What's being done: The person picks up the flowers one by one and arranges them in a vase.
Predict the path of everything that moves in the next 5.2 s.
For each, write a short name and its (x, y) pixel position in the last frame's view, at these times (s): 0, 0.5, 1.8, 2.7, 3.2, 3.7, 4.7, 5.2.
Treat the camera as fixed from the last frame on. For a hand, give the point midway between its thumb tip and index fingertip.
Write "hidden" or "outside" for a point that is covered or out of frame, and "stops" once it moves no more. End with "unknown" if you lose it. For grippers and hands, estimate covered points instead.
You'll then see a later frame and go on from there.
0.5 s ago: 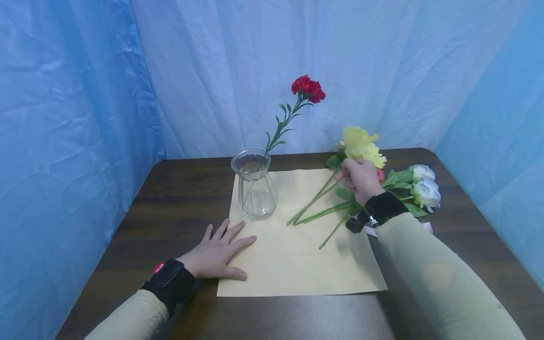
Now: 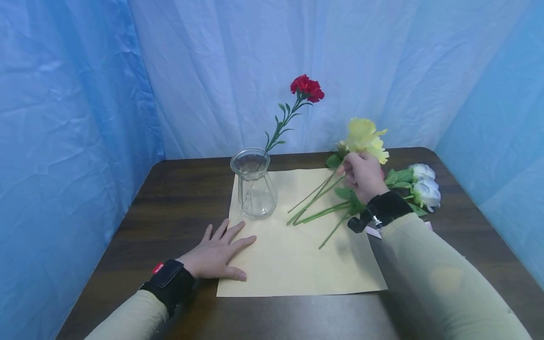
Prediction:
yellow flower: (365, 140) (373, 132) (392, 117) (391, 111) (385, 109) (378, 106) (345, 111) (319, 111)
right hand: (342, 161) (346, 151) (361, 142) (356, 136) (349, 131) (342, 128) (310, 134) (291, 139)

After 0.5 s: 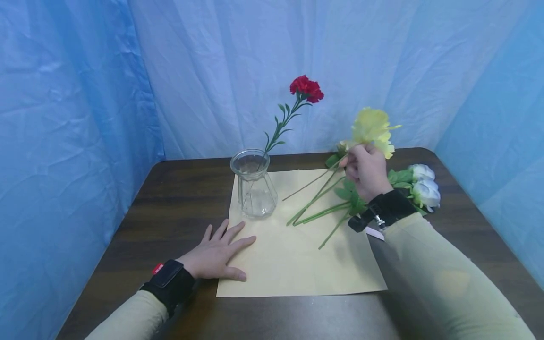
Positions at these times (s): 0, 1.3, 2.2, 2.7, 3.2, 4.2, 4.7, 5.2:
yellow flower: (372, 132) (392, 117) (390, 111) (384, 109) (377, 107) (345, 112) (318, 112) (306, 119)
right hand: (345, 151) (361, 142) (356, 136) (349, 132) (341, 129) (309, 135) (291, 139) (280, 146)

